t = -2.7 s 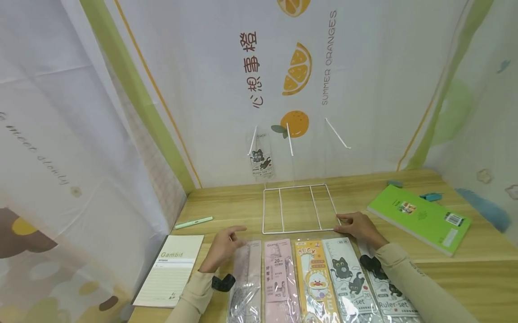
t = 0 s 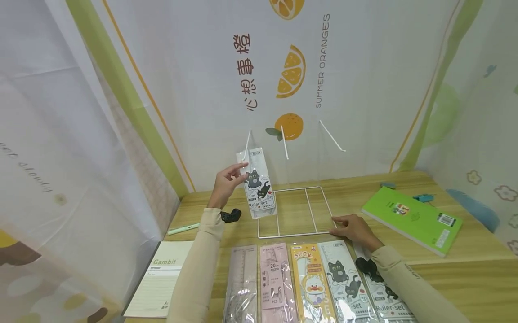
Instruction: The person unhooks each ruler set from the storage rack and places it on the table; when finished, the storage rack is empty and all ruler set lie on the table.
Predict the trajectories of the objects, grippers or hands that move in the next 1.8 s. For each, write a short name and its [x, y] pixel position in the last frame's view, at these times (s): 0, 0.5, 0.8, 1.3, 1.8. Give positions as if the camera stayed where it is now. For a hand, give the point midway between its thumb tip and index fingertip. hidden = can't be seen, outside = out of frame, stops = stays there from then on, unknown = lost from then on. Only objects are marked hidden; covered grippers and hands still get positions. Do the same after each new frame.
black cat ruler set pack: [257, 183] [252, 196] [248, 202] [242, 209] [215, 273]
left hand: [247, 170] [243, 182] [239, 188] [231, 194] [210, 250]

